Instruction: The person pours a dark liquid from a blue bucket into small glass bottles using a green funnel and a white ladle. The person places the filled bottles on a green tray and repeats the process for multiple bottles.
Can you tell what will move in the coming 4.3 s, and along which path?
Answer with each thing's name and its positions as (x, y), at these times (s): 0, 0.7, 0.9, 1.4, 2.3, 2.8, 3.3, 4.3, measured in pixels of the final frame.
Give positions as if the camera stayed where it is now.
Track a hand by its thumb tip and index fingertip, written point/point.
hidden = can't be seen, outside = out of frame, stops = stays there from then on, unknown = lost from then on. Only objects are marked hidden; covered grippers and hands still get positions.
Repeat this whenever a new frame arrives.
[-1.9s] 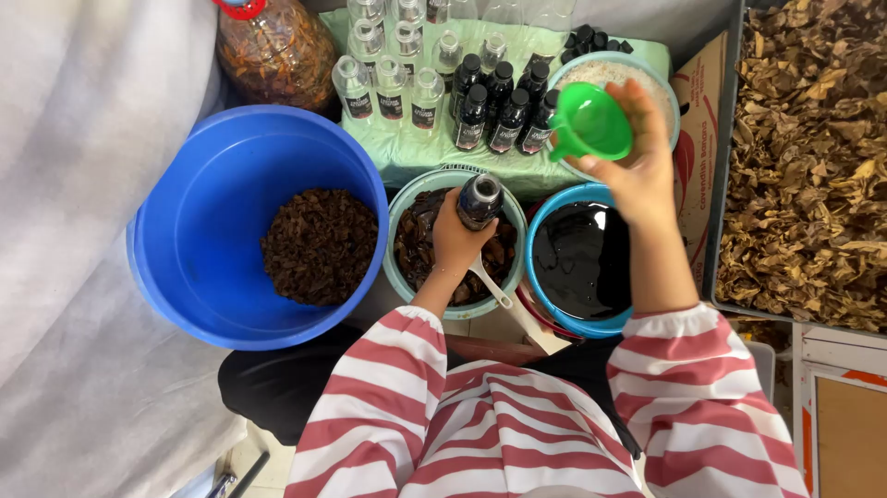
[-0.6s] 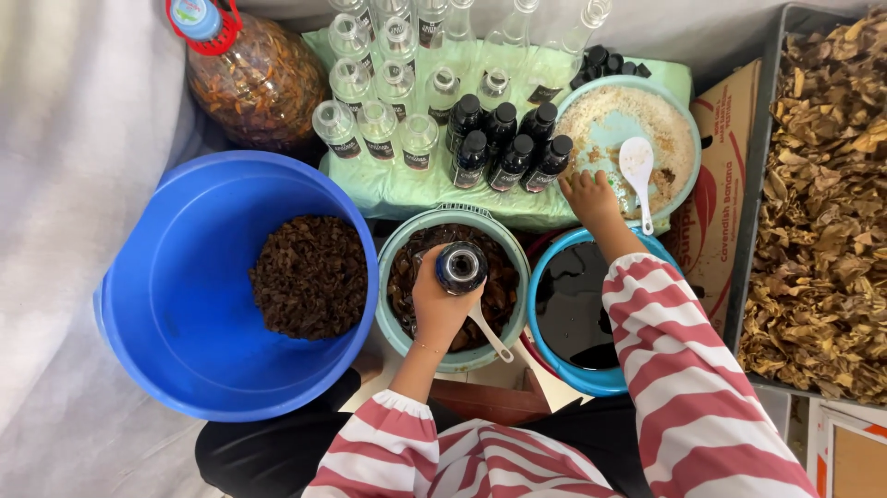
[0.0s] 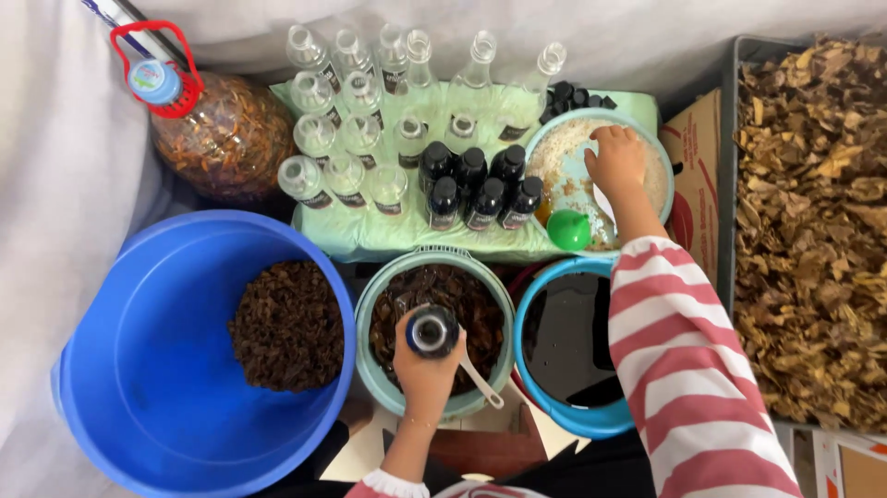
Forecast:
small labeled bottle of dark liquid: (431, 332) (431, 301) (438, 302) (474, 330) (519, 392) (522, 377) (518, 370) (529, 123)
black bottle cap: hidden hidden (576, 104) (526, 292) (547, 354) (551, 336) (549, 339) (568, 75)
left hand: (462, 333)/(426, 309) (457, 295)/(420, 270) (463, 298)/(427, 271) (499, 341)/(461, 306) (534, 391)/(507, 344) (532, 390)/(506, 341) (530, 375)/(502, 327) (433, 364)/(407, 334)
right hand: (588, 149)/(594, 138) (562, 109)/(568, 109) (564, 96)/(570, 97) (528, 313)/(515, 271) (560, 420)/(535, 384) (542, 399)/(553, 358) (546, 409)/(535, 349) (562, 110)/(555, 66)

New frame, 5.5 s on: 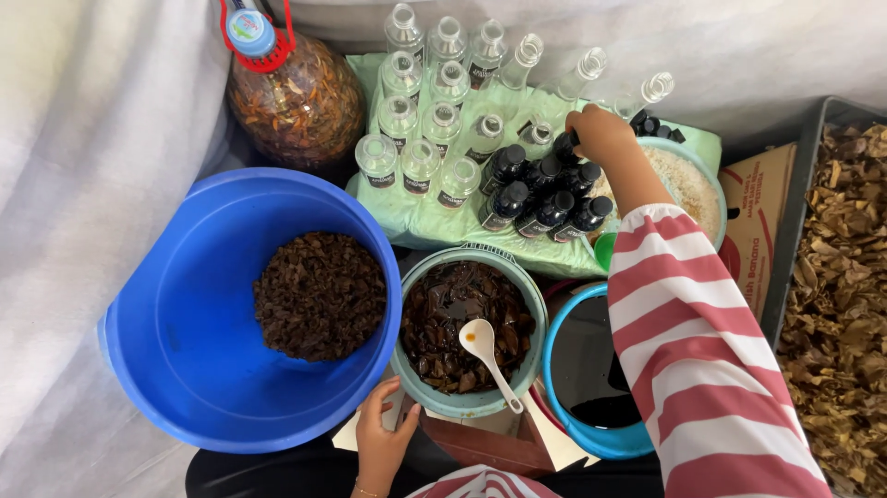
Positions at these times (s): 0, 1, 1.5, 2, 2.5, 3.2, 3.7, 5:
green plastic funnel: (606, 250) (606, 250) (606, 250) (606, 250) (619, 255) (608, 245) (645, 255) (551, 268)
small clear labeled bottle: (535, 138) (543, 133) (603, 221) (558, 365) (493, 341) (486, 337) (525, 324) (531, 342)
left hand: (416, 406)/(400, 383) (410, 419)/(396, 398) (485, 371)/(468, 330) (556, 355)/(518, 313) (508, 364)/(472, 327) (498, 362)/(466, 327) (530, 351)/(500, 311) (558, 353)/(514, 308)
right hand: (580, 152)/(571, 130) (582, 126)/(554, 107) (660, 178)/(641, 150) (600, 367)/(590, 342) (614, 277)/(658, 248) (592, 262)/(636, 237) (624, 280)/(674, 250) (620, 415)/(652, 411)

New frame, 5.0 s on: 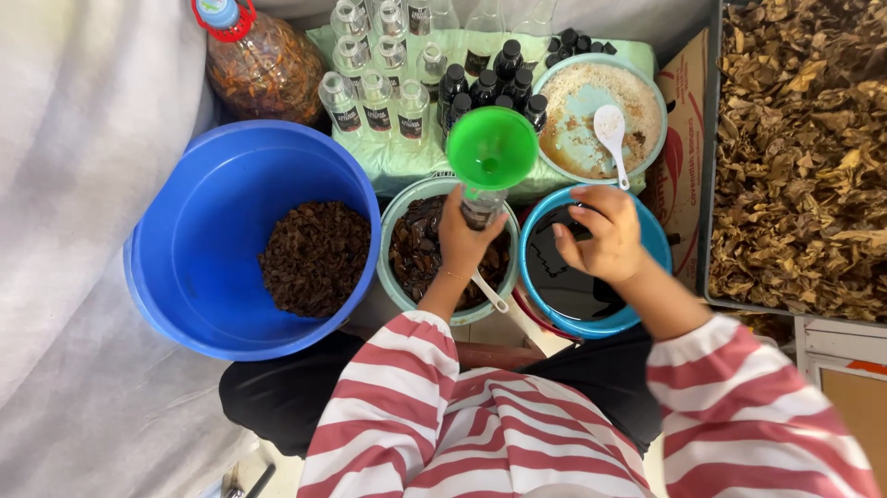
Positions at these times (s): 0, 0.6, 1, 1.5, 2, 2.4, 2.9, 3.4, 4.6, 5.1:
green plastic funnel: (492, 149) (442, 167) (449, 175) (465, 203) (456, 210) (440, 214) (420, 210) (441, 214) (470, 220) (484, 217)
small clear labeled bottle: (480, 206) (443, 219) (445, 225) (463, 245) (455, 250) (441, 253) (425, 249) (440, 253) (459, 254) (465, 250)
white plastic ladle: (478, 279) (468, 266) (485, 247) (589, 267) (561, 238) (617, 237) (586, 263) (599, 212) (580, 228) (589, 204)
left hand: (507, 216)/(464, 185) (468, 228)/(426, 199) (469, 230)/(431, 200) (484, 250)/(451, 223) (477, 252)/(447, 228) (465, 254)/(432, 229) (445, 248)/(413, 224) (460, 254)/(429, 230) (477, 260)/(450, 231) (479, 259)/(455, 231)
right hand: (552, 232)/(570, 213) (484, 291)/(494, 284) (513, 276)/(515, 275) (601, 295)/(600, 294) (578, 259)/(575, 254) (628, 263)/(627, 263) (591, 276)/(593, 285) (608, 255)/(612, 252) (598, 255)/(591, 261) (619, 235)/(614, 244)

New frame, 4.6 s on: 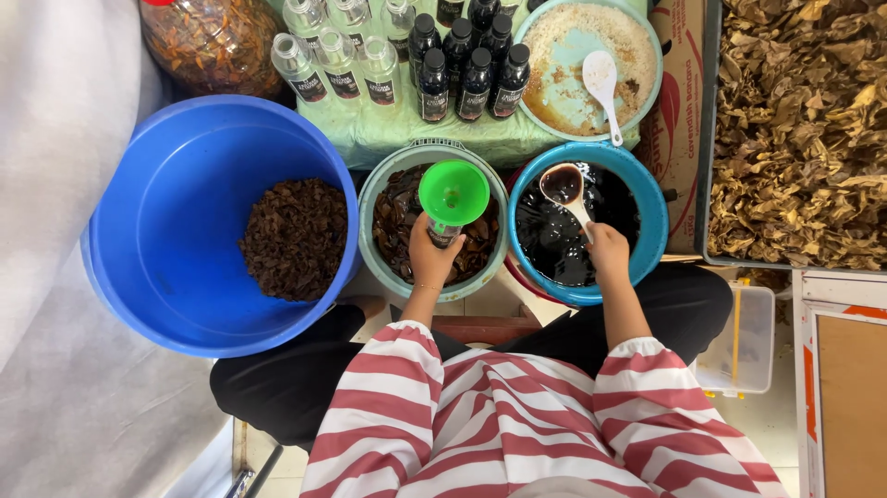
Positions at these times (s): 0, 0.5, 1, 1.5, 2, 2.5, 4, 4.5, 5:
green plastic funnel: (453, 194) (468, 190) (483, 185) (483, 181) (475, 168) (475, 162) (471, 164) (475, 166) (483, 169)
small clear labeled bottle: (443, 232) (450, 227) (461, 224) (468, 216) (463, 208) (460, 203) (455, 207) (458, 207) (464, 210)
white plastic ladle: (570, 195) (578, 171) (544, 161) (512, 180) (494, 169) (489, 160) (565, 204) (573, 181) (566, 141)
left hand: (463, 237)/(432, 208) (466, 236)/(438, 208) (475, 236)/(448, 210) (481, 230)/(454, 206) (481, 209)/(450, 185) (483, 203)/(448, 178) (478, 206)/(443, 181) (479, 209)/(447, 184) (481, 214)/(452, 189)
right hand: (590, 223)/(583, 229) (611, 202)/(606, 212) (599, 187)/(589, 199) (558, 200)/(564, 205) (543, 197)/(558, 201) (547, 209)/(544, 197) (583, 227)/(571, 242) (598, 206)/(592, 221) (616, 165)/(613, 184)

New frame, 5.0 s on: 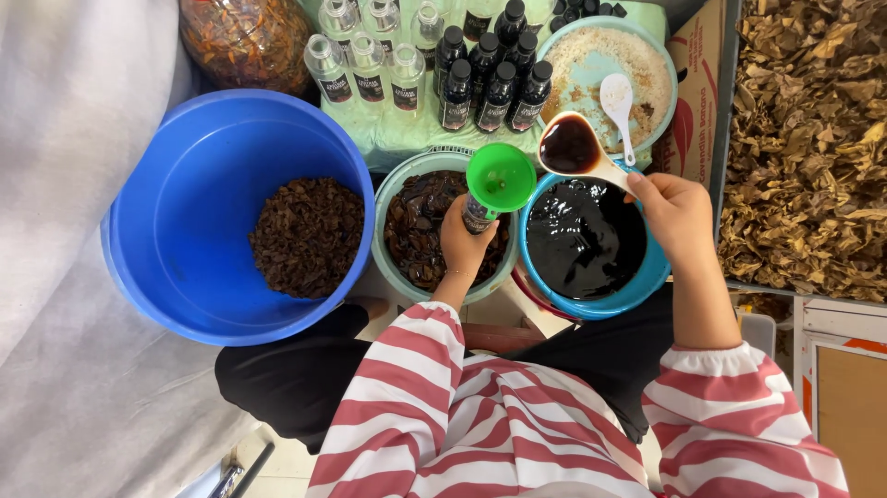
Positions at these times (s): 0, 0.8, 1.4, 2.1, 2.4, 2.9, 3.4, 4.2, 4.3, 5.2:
green plastic funnel: (500, 177) (493, 187) (490, 183) (490, 182) (488, 182) (489, 182) (480, 178) (508, 172) (512, 171) (500, 171)
white plastic ladle: (585, 155) (518, 185) (520, 172) (613, 232) (565, 244) (573, 224) (593, 216) (598, 161) (587, 157) (526, 165)
right hand: (633, 180)/(629, 199) (563, 215)/(577, 211) (581, 215)/(571, 205) (614, 262)/(620, 263) (571, 259)/(572, 265) (589, 246)/(583, 253) (609, 241)/(601, 250) (648, 189)/(641, 197) (631, 181)/(630, 188) (572, 205)/(580, 198)

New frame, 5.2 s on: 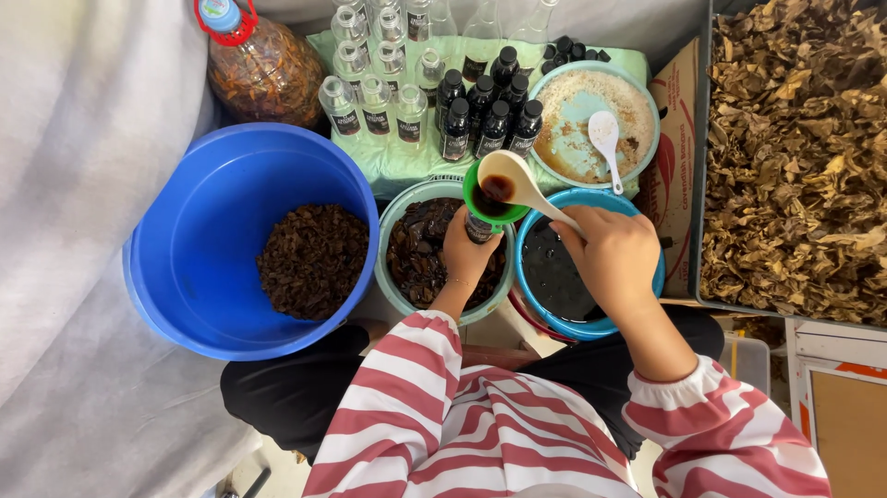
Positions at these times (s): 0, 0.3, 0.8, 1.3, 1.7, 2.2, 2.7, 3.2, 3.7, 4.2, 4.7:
white plastic ladle: (518, 185) (516, 174) (596, 236) (557, 265) (567, 244) (587, 204) (552, 181) (536, 177) (530, 174) (554, 159) (596, 264)
right hand: (561, 222)/(567, 215) (564, 218)/(566, 212) (600, 266)/(603, 262) (565, 283)/(564, 287) (582, 268)/(578, 271) (623, 229)/(618, 234) (601, 204)/(599, 202) (584, 210)/(588, 198) (586, 211)/(585, 195) (589, 209)/(598, 197) (598, 291)/(603, 289)

